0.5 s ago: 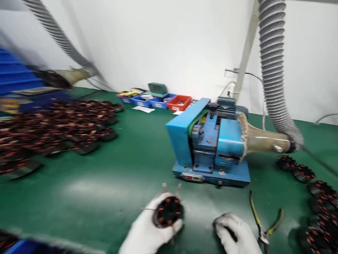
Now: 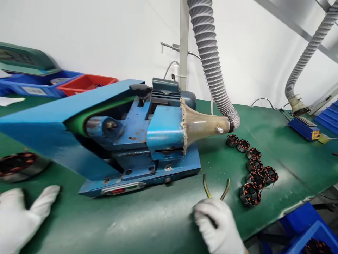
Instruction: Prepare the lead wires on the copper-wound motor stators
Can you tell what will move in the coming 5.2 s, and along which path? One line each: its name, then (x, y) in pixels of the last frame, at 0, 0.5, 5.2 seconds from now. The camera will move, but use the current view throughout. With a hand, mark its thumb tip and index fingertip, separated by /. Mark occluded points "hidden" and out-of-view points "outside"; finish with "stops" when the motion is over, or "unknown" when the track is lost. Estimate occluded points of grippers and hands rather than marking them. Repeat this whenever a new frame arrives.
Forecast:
copper-wound motor stator: (250, 195) (236, 213) (173, 222)
right hand: (202, 213)/(194, 213) (228, 221)/(229, 217) (175, 200)/(174, 185)

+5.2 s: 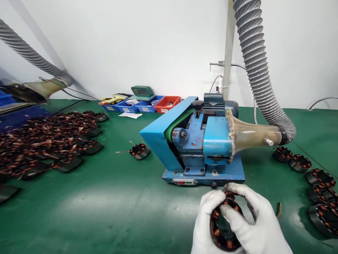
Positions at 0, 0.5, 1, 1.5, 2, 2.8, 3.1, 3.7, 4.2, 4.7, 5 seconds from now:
copper-wound motor stator: (227, 226) (215, 177) (216, 196) (216, 174) (216, 176) (223, 237) (223, 245) (225, 225) (216, 175) (214, 186) (214, 174)
right hand: (226, 204)/(224, 188) (220, 163)/(212, 168) (221, 184)/(211, 179) (223, 168)/(214, 170) (222, 165)/(213, 167) (223, 217)/(212, 192) (228, 221)/(218, 218) (238, 187)/(233, 183) (218, 163)/(212, 163) (219, 175)/(212, 172) (218, 165)/(211, 165)

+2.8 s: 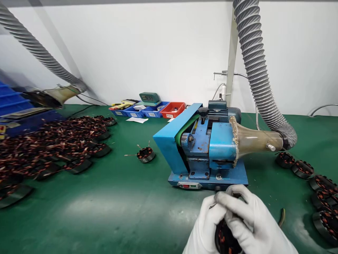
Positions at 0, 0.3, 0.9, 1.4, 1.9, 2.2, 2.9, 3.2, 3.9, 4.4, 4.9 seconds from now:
copper-wound motor stator: (229, 235) (229, 242) (231, 224) (221, 177) (219, 188) (219, 177) (218, 176) (225, 210) (226, 240) (227, 238) (231, 240)
left hand: (238, 234)/(234, 206) outside/(231, 215) (242, 237)/(232, 200) (233, 178)/(219, 166) (231, 189)/(216, 176) (233, 180)/(219, 167) (233, 177)/(219, 165) (235, 210)/(219, 189) (228, 226)/(226, 206) (216, 231)/(222, 201) (231, 221)/(232, 203)
right hand: (229, 217)/(218, 192) (233, 220)/(224, 218) (243, 188)/(238, 184) (223, 166)/(217, 166) (224, 177)/(217, 175) (223, 168)/(216, 168) (223, 165)/(216, 167) (229, 192)/(223, 183) (277, 188)/(270, 185) outside/(242, 229) (256, 198)/(252, 190)

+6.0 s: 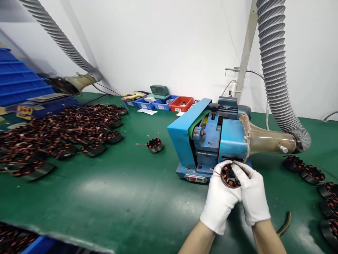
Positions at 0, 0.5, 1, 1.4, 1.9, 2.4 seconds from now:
copper-wound motor stator: (231, 176) (231, 195) (233, 177) (238, 227) (243, 229) (233, 193)
left hand: (249, 185)/(230, 164) (248, 202)/(230, 175) (249, 190)/(232, 171) (249, 231)/(237, 197) (257, 243)/(242, 200) (238, 185)/(231, 178)
right hand: (233, 166)/(230, 163) (234, 179)/(229, 173) (235, 170)/(231, 168) (240, 219)/(241, 211) (245, 200)/(244, 193) (231, 186)/(230, 178)

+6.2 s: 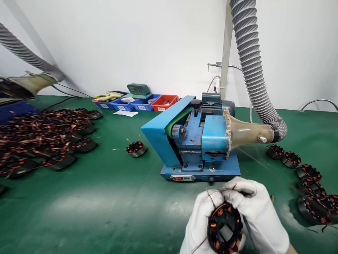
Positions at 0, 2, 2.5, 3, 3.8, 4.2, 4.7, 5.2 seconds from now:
copper-wound motor stator: (225, 228) (174, 208) (126, 167) (129, 159) stops
copper-wound motor stator: (314, 210) (314, 210) (314, 210) (314, 210) (314, 210) (314, 210) (307, 205) (233, 217)

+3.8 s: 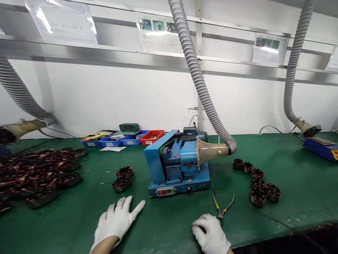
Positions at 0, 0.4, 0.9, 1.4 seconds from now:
copper-wound motor stator: (258, 197) (258, 197) (258, 198) (204, 216)
left hand: (123, 219)/(140, 199) (126, 212)/(144, 196) (139, 206)/(142, 197) (129, 205)/(131, 203)
right hand: (195, 227)/(191, 230) (223, 212)/(219, 213) (248, 201)/(251, 201) (204, 227)/(203, 222)

